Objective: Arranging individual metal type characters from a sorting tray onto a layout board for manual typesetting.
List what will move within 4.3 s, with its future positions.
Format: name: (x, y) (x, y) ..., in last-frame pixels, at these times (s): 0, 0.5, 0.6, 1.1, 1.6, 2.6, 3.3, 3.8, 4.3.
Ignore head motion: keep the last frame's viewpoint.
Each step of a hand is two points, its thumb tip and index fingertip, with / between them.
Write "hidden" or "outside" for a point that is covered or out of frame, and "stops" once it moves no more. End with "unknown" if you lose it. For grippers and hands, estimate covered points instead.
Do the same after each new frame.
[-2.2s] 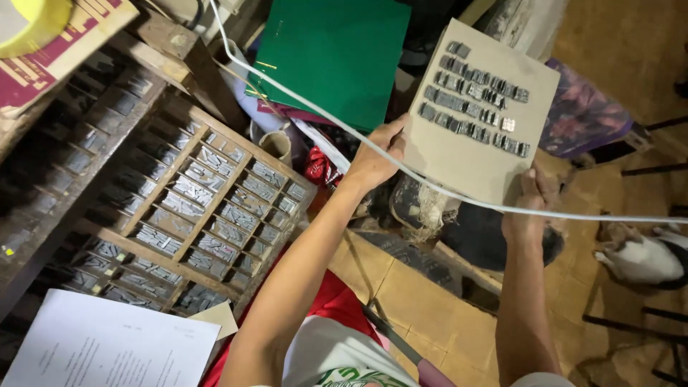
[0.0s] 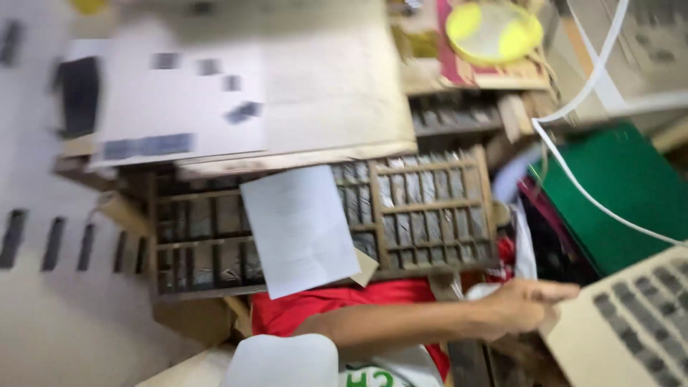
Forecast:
beige board with rows of metal type: (640, 328) (536, 276) (518, 268) (457, 240) (394, 126) (363, 80) stops
left hand: (558, 316)/(580, 293) (412, 325)/(428, 274) (394, 332)/(406, 276) (309, 338)/(308, 272) (256, 245)/(254, 185) (263, 187)/(250, 156) (278, 259)/(279, 260) (288, 262)/(290, 262) (288, 261)/(288, 262)

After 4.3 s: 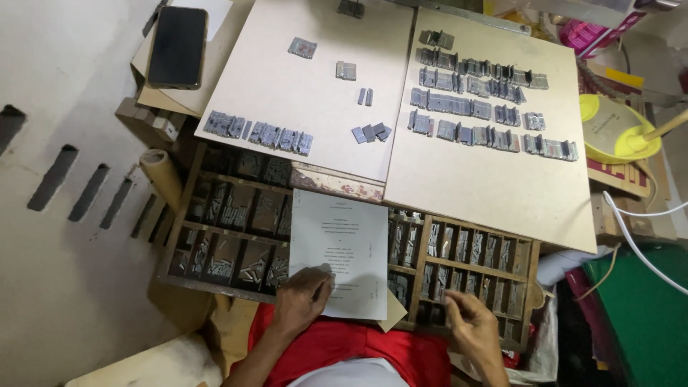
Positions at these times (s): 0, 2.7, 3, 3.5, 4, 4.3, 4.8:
small block of metal type: (449, 131) hidden (448, 183) (439, 178) stops
left hand: (328, 279)/(328, 280) (435, 157)/(461, 157) (427, 179)/(431, 179) (443, 200)/(450, 167) (445, 194)/(451, 167) (447, 193)/(459, 160) (430, 141)/(468, 120)
right hand: (450, 303)/(446, 292) (478, 173)/(470, 175) (468, 192)/(461, 144) (467, 209)/(472, 157) (466, 213)/(474, 165) (476, 209)/(480, 163) (531, 190)/(544, 154)

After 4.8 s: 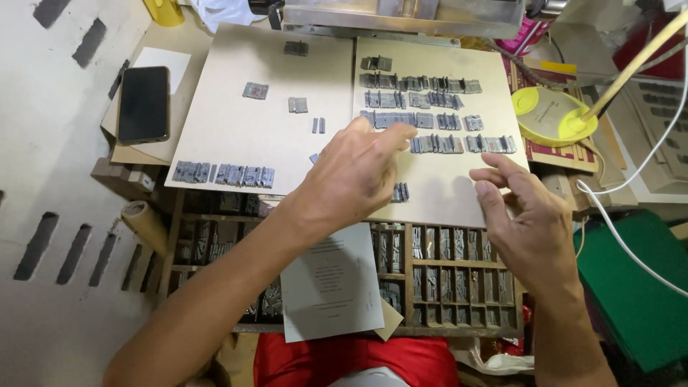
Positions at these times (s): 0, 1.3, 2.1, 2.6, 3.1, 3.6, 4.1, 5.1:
thin metal type piece: hidden hidden (446, 183) (471, 144) (462, 142) (462, 143) (465, 142) (415, 168)
left hand: (384, 159)/(413, 136) (397, 142)/(393, 153) (399, 157)/(384, 161) (390, 154)/(389, 176) (395, 167)/(398, 176) (390, 170)/(405, 173) (394, 139)/(392, 151) (397, 174)/(392, 167)
right hand: (480, 189)/(486, 155) (429, 147)/(414, 104) (454, 190)/(461, 150) (482, 149)/(485, 121) (469, 148)/(475, 118) (469, 149)/(474, 120) (472, 149)/(478, 120) (427, 174)/(430, 134)

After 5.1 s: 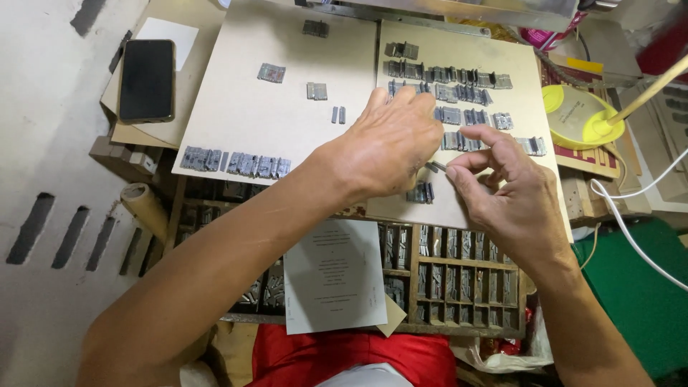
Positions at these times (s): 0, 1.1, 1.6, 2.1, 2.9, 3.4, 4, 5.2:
left hand: (419, 171)/(414, 164) (412, 154)/(413, 168) (406, 141)/(412, 166) (428, 145)/(464, 125) (441, 148)/(461, 131) (441, 149)/(456, 139) (353, 290)/(332, 301) (290, 284)/(280, 304)
right hand: (454, 174)/(460, 131) (447, 155)/(457, 124) (517, 152)/(518, 129) (484, 159)/(482, 107) (472, 157)/(464, 112) (493, 159)/(487, 103) (561, 278)/(565, 268) (466, 297)/(465, 288)

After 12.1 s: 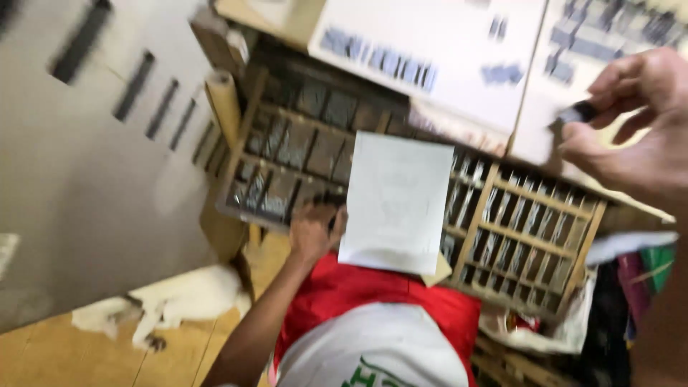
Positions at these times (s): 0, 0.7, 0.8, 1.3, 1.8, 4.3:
small block of metal type: (575, 115) (457, 24) (456, 20) hidden hidden hidden
right hand: (573, 122)/(597, 90) (427, 49)/(451, 7) (431, 53)/(451, 16) (437, 28)/(455, 25) (433, 40)/(453, 34) unknown

